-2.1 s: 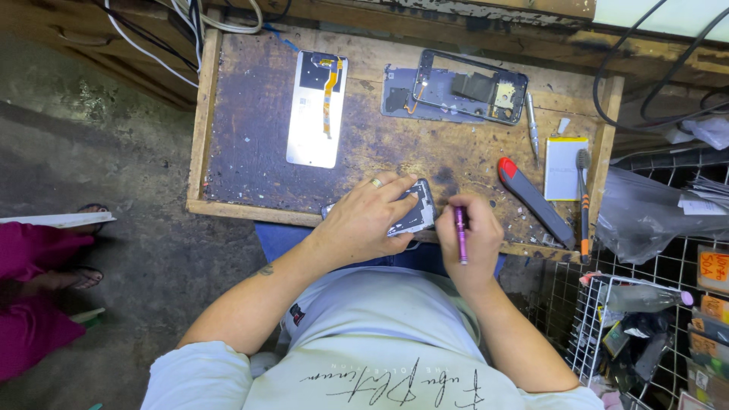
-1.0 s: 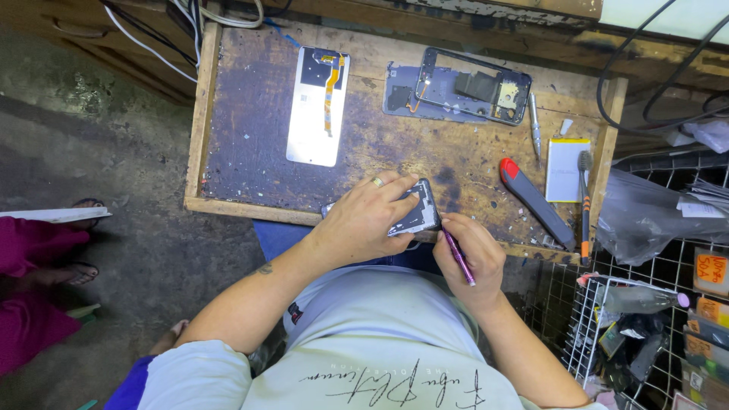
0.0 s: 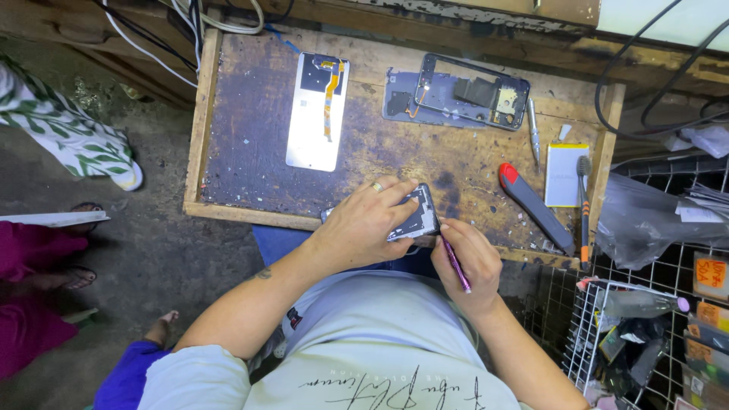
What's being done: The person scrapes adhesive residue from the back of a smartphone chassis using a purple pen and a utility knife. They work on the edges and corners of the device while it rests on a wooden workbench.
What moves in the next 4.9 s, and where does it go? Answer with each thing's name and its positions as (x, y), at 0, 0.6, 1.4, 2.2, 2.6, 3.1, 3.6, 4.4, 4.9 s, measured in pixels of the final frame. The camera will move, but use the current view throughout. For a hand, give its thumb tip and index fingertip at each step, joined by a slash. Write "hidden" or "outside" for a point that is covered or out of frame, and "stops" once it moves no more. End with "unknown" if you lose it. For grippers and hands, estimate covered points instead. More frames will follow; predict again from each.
purple pen tool: (454, 263) (454, 259) (452, 254) (453, 249) (449, 247) (447, 240) (448, 226) (447, 238) (442, 236)
right hand: (439, 236)/(445, 226) (436, 232)/(443, 222) (435, 228)/(441, 218) (435, 226)/(441, 218) (432, 221)/(439, 212) (429, 216)/(436, 207) (432, 208)/(439, 196) (432, 213)/(438, 204) (429, 213)/(435, 201)

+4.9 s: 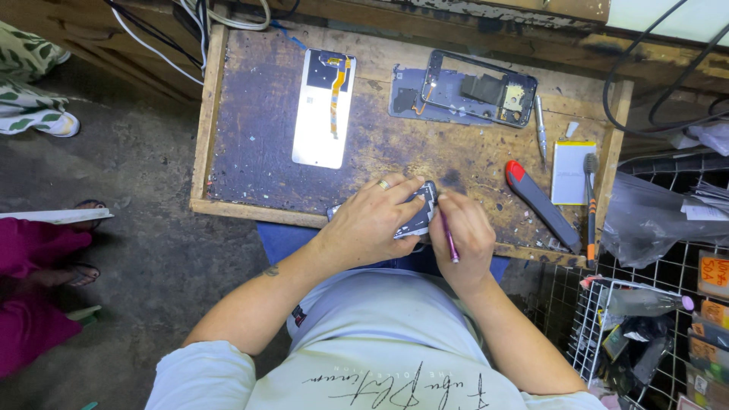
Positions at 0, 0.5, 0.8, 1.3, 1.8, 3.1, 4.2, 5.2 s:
purple pen tool: (448, 235) (438, 220) (443, 213) (532, 248) (477, 244) (479, 235) (428, 206) (386, 191)
left hand: (413, 239)/(421, 203) (410, 241)/(418, 203) (412, 241)/(419, 203) (407, 249)/(419, 212) (413, 254)/(420, 216) (410, 257)/(417, 223) (411, 256)/(412, 227) (410, 256)/(407, 228)
right hand: (435, 211)/(441, 199) (429, 195)/(434, 188) (436, 189)/(441, 184) (506, 217)/(513, 194) (455, 230)/(455, 214) (454, 223)/(453, 211) (404, 208)/(398, 196) (361, 195)/(356, 185)

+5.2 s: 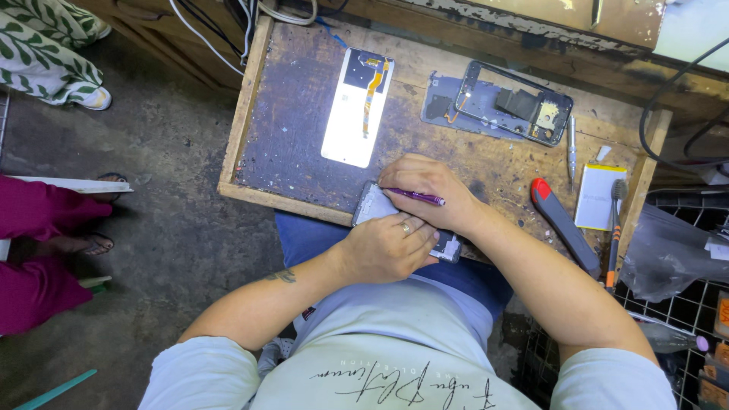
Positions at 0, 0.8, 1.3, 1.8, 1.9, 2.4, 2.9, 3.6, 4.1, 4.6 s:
purple pen tool: (415, 196) (419, 198) (418, 195) (413, 195) (415, 194) (403, 191) (400, 183) (526, 243) (560, 222) (560, 222)
left hand: (430, 263)/(431, 235) (430, 264)/(432, 237) (431, 262)/(431, 237) (431, 262)/(433, 236) (431, 264)/(433, 236) (432, 265)/(434, 235) (433, 264)/(435, 234) (429, 248)/(441, 230) (426, 256)/(442, 237) (423, 254)/(442, 236)
right hand: (389, 197)/(385, 187) (395, 199)/(390, 188) (393, 197)/(386, 186) (392, 198)/(386, 187) (391, 194)/(384, 184) (382, 188)/(378, 176) (382, 176)/(381, 167) (526, 233)/(514, 207) (598, 207)/(613, 199) (583, 196)/(588, 188)

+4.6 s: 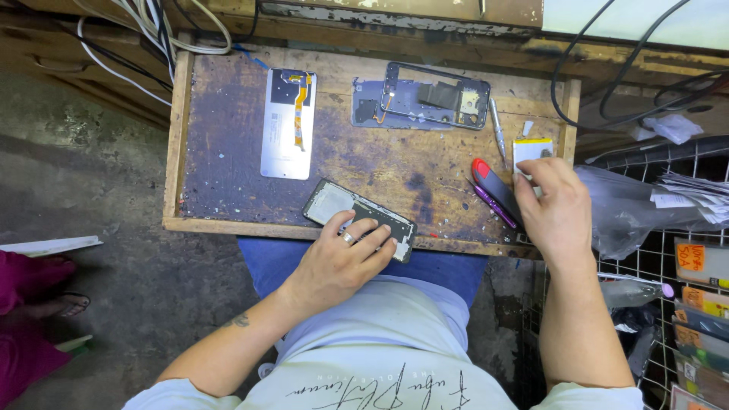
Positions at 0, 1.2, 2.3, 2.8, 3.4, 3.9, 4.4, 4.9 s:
smartphone chassis: (360, 221) (362, 224) (352, 210) stops
gray and red utility knife: (506, 198) (494, 245) (475, 211) (465, 188) (442, 169) (417, 140) (450, 167) (439, 167)
left hand: (376, 261)/(390, 241) (379, 263)/(392, 245) (364, 255)/(381, 240) stops
right hand: (520, 176)/(523, 168) (470, 230)/(503, 213) (441, 227)/(435, 212) (432, 209)/(428, 201) (410, 190)/(407, 181) (384, 164)/(381, 155) (414, 191)/(411, 182) (409, 194)/(405, 186)

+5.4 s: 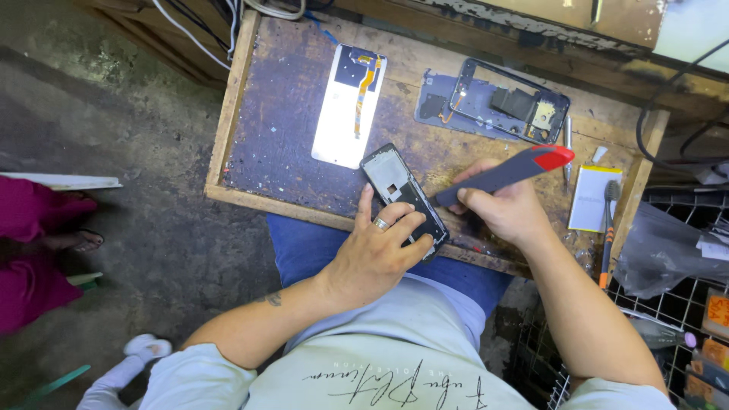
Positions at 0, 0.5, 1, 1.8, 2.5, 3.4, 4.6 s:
smartphone chassis: (404, 202) (403, 200) (404, 197) (405, 199) (407, 200) (419, 224) (414, 228)
purple pen tool: (540, 223) (540, 223) (540, 223) (540, 223) (540, 223) (540, 223) (459, 185)
gray and red utility knife: (502, 175) (479, 139) (469, 127) (465, 126) (487, 131) (600, 222) (597, 226)
left hand: (411, 250)/(425, 239) (409, 253)/(424, 239) (412, 252)/(424, 237) (414, 252)/(426, 237) (413, 254)/(427, 239) (392, 259)/(416, 240) (386, 247)/(404, 221)
right hand: (460, 188)/(458, 179) (440, 158)/(438, 149) (430, 148)/(432, 140) (429, 145)/(427, 137) (443, 136)/(443, 121) (566, 229)/(580, 216) (444, 194)/(437, 174)

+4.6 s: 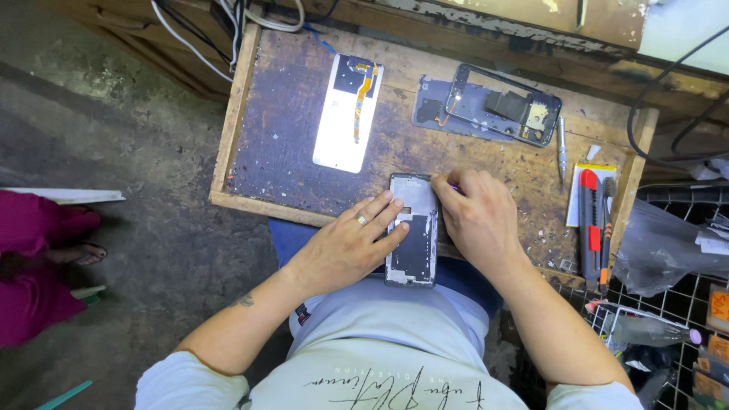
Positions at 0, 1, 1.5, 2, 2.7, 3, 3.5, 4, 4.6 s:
smartphone chassis: (412, 230) (411, 228) (411, 228) (410, 229) (411, 230) (417, 248) (435, 230) (449, 222) (424, 216)
purple pen tool: (456, 188) hidden hidden hidden hidden (464, 191) (515, 219) (507, 225) (569, 241)
left hand: (385, 250)/(402, 224) (384, 250)/(402, 223) (383, 250)/(402, 223) (383, 250)/(402, 224) (382, 253)/(403, 224) (388, 260)/(412, 235) (394, 224)/(441, 219) (417, 226)/(448, 201) (429, 245)/(439, 210)
right hand: (441, 197)/(434, 177) (425, 201)/(414, 178) (425, 199)/(414, 175) (424, 200)/(413, 177) (436, 195)/(426, 179) (450, 195)/(454, 170) (492, 230)/(491, 212) (486, 221)/(499, 209) (565, 256)/(542, 211)

